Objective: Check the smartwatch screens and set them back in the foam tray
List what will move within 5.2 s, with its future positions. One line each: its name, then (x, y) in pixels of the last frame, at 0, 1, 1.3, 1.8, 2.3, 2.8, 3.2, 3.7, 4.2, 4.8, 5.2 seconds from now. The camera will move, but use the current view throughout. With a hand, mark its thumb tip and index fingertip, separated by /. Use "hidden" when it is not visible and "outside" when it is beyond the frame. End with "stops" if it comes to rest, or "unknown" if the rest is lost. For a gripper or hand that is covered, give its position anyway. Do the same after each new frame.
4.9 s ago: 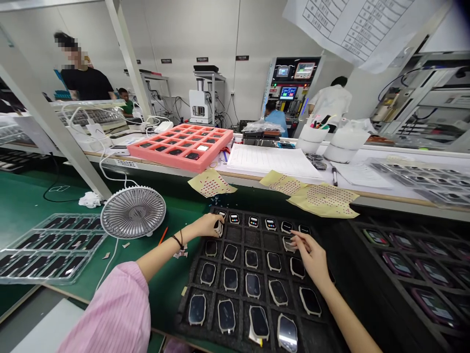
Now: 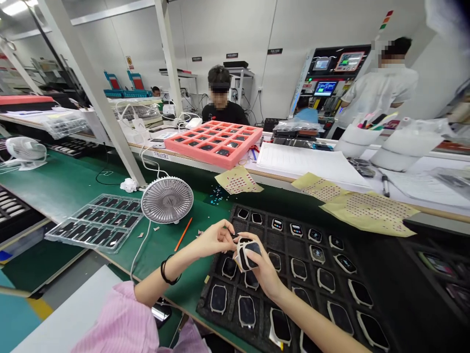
stack of silver smartwatches: (248, 255) (254, 246) (254, 246) (253, 247) (252, 247) (253, 246) (254, 248) (250, 246) (246, 252) stops
left hand: (241, 248)/(232, 235) (245, 240)/(238, 239) (243, 236)/(243, 242) (242, 235)/(248, 243) (243, 239)/(246, 245) (243, 240)/(242, 229) (254, 262)/(257, 236) (250, 257)/(254, 234) (207, 245)/(206, 245) (204, 249)/(206, 244) (208, 242)/(208, 244)
right hand: (245, 249)/(242, 237) (256, 235)/(248, 232) (256, 235)/(248, 232) (257, 235)/(247, 231) (255, 236)/(246, 232) (256, 235)/(247, 230) (254, 236)/(249, 231) (250, 237)/(244, 232) (246, 241)/(239, 234) stops

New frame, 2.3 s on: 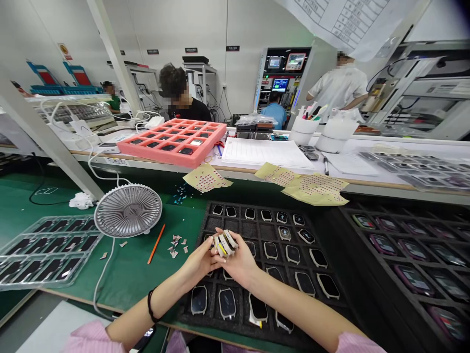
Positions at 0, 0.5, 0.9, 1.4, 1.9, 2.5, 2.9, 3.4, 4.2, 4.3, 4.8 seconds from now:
stack of silver smartwatches: (225, 243) (226, 242) (227, 244) (223, 242) (221, 248) (218, 252) (219, 252) (220, 257) (211, 283) (210, 281) (215, 267)
left hand: (215, 237)/(220, 242) (215, 238)/(215, 227) (228, 257)/(228, 231) (225, 253)/(227, 230) (181, 251)/(181, 252) (180, 255)/(182, 250) (183, 247)/(183, 249) (203, 260)/(210, 261) (202, 288)/(200, 273) (198, 278)/(199, 259) (187, 255)/(185, 252)
right hand: (227, 232)/(218, 230) (227, 230)/(219, 228) (227, 231)/(221, 228) (222, 234)/(217, 230) (220, 239)/(213, 233) (219, 242)/(209, 234) (220, 242)/(210, 231) (219, 247)/(206, 235) (202, 277)/(195, 273) (203, 272)/(195, 266) (213, 253)/(201, 247)

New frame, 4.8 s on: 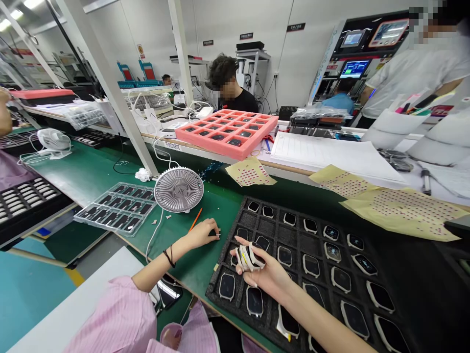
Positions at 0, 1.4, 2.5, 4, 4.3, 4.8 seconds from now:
stack of silver smartwatches: (249, 259) (261, 248) (262, 250) (268, 244) (257, 244) (255, 244)
left hand: (219, 239)/(218, 236) (259, 248)/(246, 249) (256, 269)/(257, 233) (261, 256)/(264, 233) (229, 231)/(233, 225) (219, 227)/(220, 229)
right hand: (249, 245)/(236, 236) (256, 249)/(258, 225) (259, 239)/(257, 223) (266, 237)/(265, 222) (259, 234)/(254, 226) (257, 236)/(251, 224)

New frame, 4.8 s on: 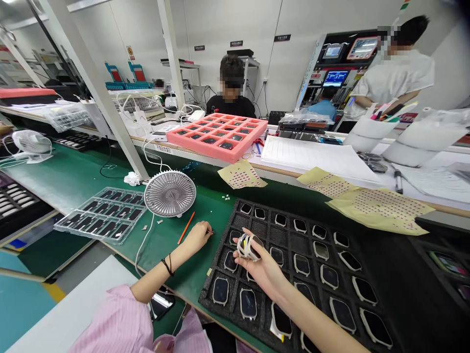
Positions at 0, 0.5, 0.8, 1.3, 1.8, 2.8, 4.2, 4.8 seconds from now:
stack of silver smartwatches: (248, 247) (250, 247) (250, 248) (254, 250) (259, 246) (263, 243) (277, 244) (274, 242)
left hand: (212, 231)/(213, 233) (239, 233)/(248, 226) (246, 237)/(250, 236) (253, 237)/(251, 240) (258, 234)/(258, 236) (260, 248)/(266, 233) (287, 260)/(287, 238) (286, 258)/(283, 237)
right hand: (250, 238)/(244, 227) (252, 239)/(247, 223) (253, 240)/(248, 225) (252, 241)/(251, 226) (259, 238)/(257, 225) (263, 235)/(261, 224) (282, 242)/(275, 242) (280, 237)/(274, 238)

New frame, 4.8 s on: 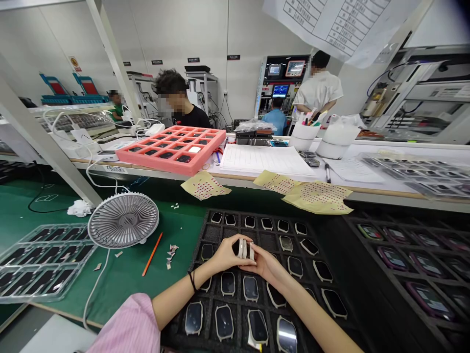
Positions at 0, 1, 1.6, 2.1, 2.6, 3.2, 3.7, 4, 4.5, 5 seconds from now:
stack of silver smartwatches: (244, 249) (245, 250) (244, 252) (247, 260) (249, 262) (256, 253) (256, 254) (257, 254) (258, 254) (250, 243)
silver smartwatch: hidden hidden hidden hidden hidden (226, 243) (226, 243) (227, 242) (227, 244) (214, 232)
left hand: (255, 264)/(251, 242) (248, 259)/(254, 243) (255, 265)/(253, 242) (258, 279)/(258, 251) (257, 287)/(256, 254) (230, 238)/(233, 235) (231, 246)/(235, 238) (231, 246)/(235, 238) (235, 244)/(236, 237) (217, 235)/(222, 227)
right hand: (249, 243)/(244, 245) (251, 247)/(247, 235) (252, 247)/(244, 246) (247, 258)/(245, 256) (247, 259)/(245, 253) (254, 250)/(252, 245) (254, 250)/(252, 244) (254, 251)/(252, 245) (253, 250)/(252, 243) (244, 242)/(246, 232)

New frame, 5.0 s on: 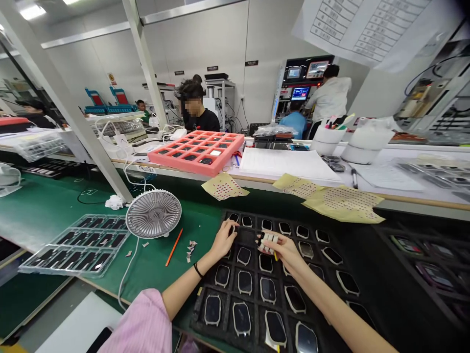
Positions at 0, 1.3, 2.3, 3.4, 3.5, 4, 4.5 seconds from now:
small stack of silver smartwatches: hidden (227, 253) hidden (224, 250) (225, 249) (244, 255) (265, 262)
left hand: (234, 234)/(239, 227) (269, 248)/(275, 232) (252, 240)/(258, 230) (220, 256)/(230, 246) (221, 257)/(230, 245) (240, 261)/(254, 254) (263, 269)/(273, 259)
right hand: (263, 242)/(263, 233) (273, 236)/(271, 233) (267, 253)/(263, 235) (248, 324)/(231, 291) (247, 333)/(229, 299) (248, 339)/(229, 302) (251, 318)/(232, 298)

